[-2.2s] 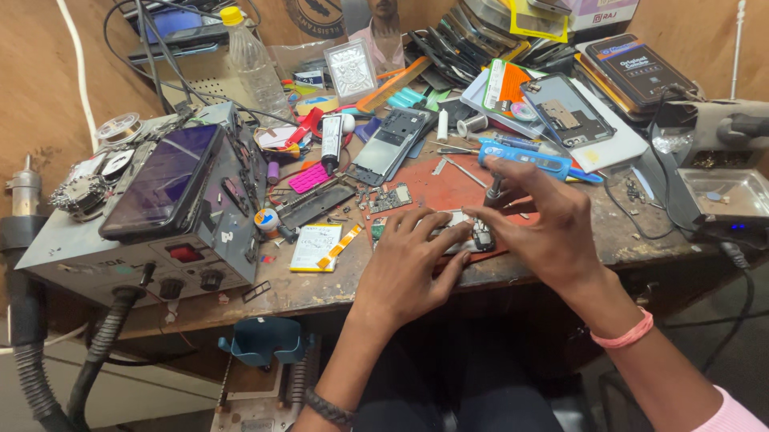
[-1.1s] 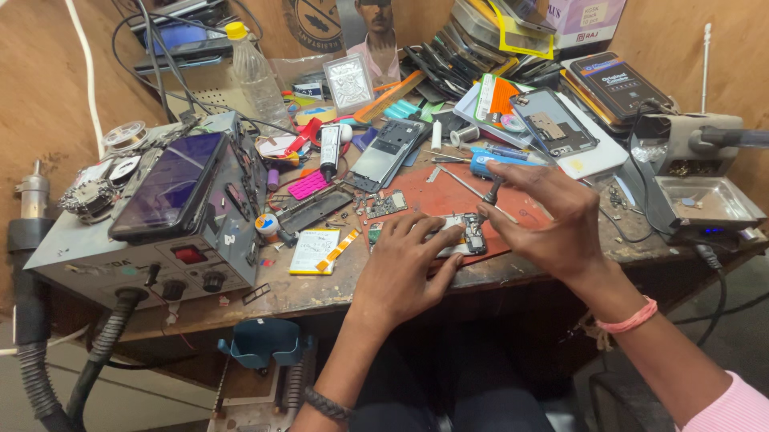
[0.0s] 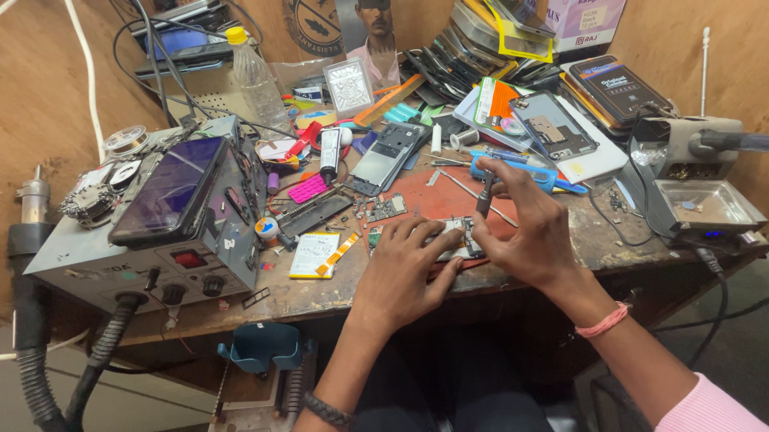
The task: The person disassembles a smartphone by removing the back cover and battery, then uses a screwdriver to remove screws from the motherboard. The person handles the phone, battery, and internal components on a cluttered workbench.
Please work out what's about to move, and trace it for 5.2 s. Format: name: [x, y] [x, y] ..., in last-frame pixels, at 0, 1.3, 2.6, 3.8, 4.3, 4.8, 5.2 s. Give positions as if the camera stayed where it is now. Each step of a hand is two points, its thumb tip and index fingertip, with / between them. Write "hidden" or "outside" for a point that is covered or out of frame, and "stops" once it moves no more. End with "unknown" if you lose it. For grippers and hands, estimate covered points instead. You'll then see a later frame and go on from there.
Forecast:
small grey precision screwdriver: [484, 199] [486, 203] [484, 203] [492, 194] [502, 191] [502, 211] [505, 209]
left hand: [457, 264]/[456, 232] [457, 263]/[457, 231] [457, 264]/[458, 233] [456, 244]/[454, 235] [404, 206]/[403, 196] [469, 251]/[475, 240] [470, 253]/[477, 242]
right hand: [480, 213]/[485, 159] [505, 216]/[491, 160] [492, 213]/[487, 158] [481, 211]/[506, 147] [495, 197]/[501, 171] [490, 214]/[492, 196] [493, 211]/[494, 191]

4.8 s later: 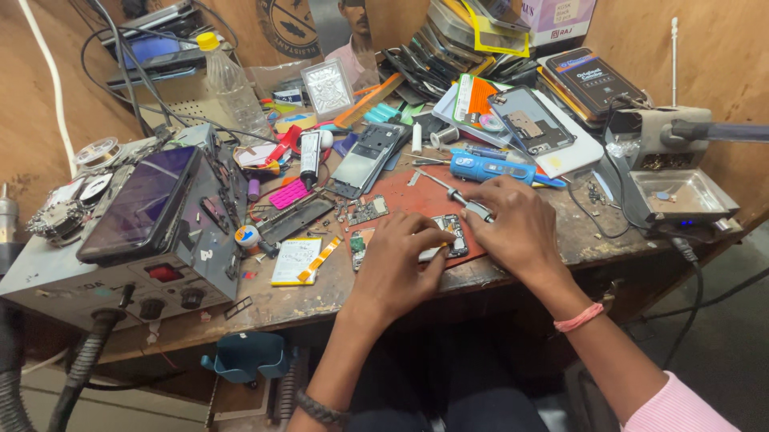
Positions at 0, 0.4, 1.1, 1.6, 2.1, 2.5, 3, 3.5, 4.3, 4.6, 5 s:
small grey precision screwdriver: [477, 210] [483, 208] [469, 203] [467, 201] [468, 202] [467, 201] [468, 197] [464, 202] [448, 210] stops
left hand: [445, 252]/[451, 240] [446, 254]/[453, 243] [454, 249]/[443, 217] [451, 252]/[436, 239] [443, 241]/[453, 204] [453, 263]/[452, 239] [447, 244]/[447, 217] [441, 243]/[443, 224] [438, 242]/[428, 229] stops
right hand: [466, 213]/[467, 195] [468, 210]/[469, 190] [470, 206]/[474, 190] [471, 207]/[473, 189] [473, 206]/[475, 188] [478, 202]/[477, 197] [477, 207]/[474, 205] [482, 206]/[475, 206] [458, 259]/[465, 232] [459, 254]/[468, 233] [455, 259]/[461, 234]

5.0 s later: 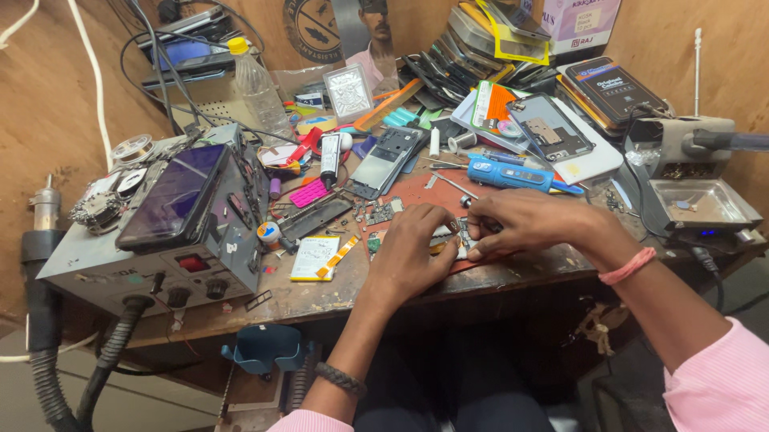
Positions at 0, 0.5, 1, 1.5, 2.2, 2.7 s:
small flat metal bracket: [431, 181] [431, 181] [429, 182] [443, 197] [468, 221] hidden
right hand: [475, 259]/[481, 235] [477, 260]/[482, 230] [434, 184]/[429, 175] [426, 174]/[429, 166] [472, 225]/[489, 221] [476, 218]/[490, 223]

